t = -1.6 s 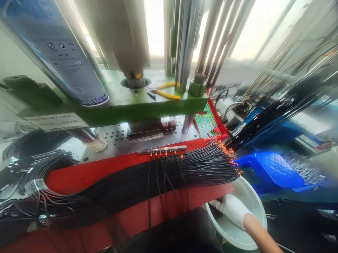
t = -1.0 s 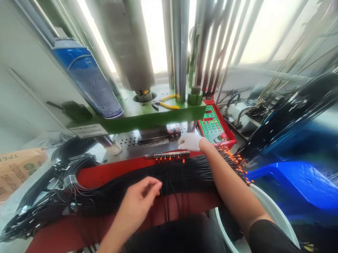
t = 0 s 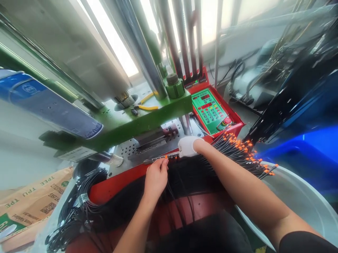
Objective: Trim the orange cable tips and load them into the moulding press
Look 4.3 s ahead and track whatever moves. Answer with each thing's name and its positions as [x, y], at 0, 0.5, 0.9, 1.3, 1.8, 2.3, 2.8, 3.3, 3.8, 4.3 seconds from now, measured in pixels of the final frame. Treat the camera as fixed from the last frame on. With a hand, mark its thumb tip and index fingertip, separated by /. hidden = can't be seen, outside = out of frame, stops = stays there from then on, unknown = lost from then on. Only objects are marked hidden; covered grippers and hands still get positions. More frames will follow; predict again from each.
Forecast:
small set of orange-tipped black cables: [172, 181] [171, 182] [172, 183] [171, 183] [171, 184] [171, 185] [166, 185] stops
left hand: [167, 160]/[169, 168] [169, 163]/[169, 168] [170, 162]/[168, 169] [169, 162]/[168, 168] [168, 163]/[166, 168] [169, 162]/[168, 168] [164, 166]/[162, 173] [164, 165]/[163, 172] [164, 165]/[163, 172] [160, 169]/[158, 177]
right hand: [181, 157]/[182, 152] [179, 157]/[181, 153] [180, 158]/[180, 153] [180, 162]/[180, 152] [180, 161]/[179, 152] [179, 159]/[179, 153] [180, 161]/[179, 154] [180, 163]/[179, 153] [180, 164]/[179, 154] [180, 161]/[181, 156]

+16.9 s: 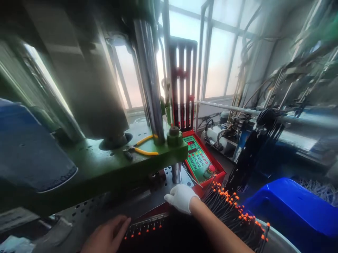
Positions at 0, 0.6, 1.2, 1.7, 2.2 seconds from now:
right hand: [167, 196]/[172, 203] [167, 198]/[173, 204] [167, 197]/[173, 204] [168, 196]/[176, 205] [136, 181]/[142, 185]

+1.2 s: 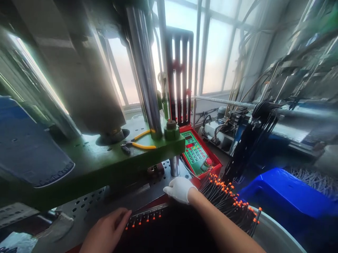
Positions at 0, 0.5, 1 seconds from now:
right hand: [166, 190]/[172, 196] [167, 189]/[175, 197] [135, 175]/[141, 179]

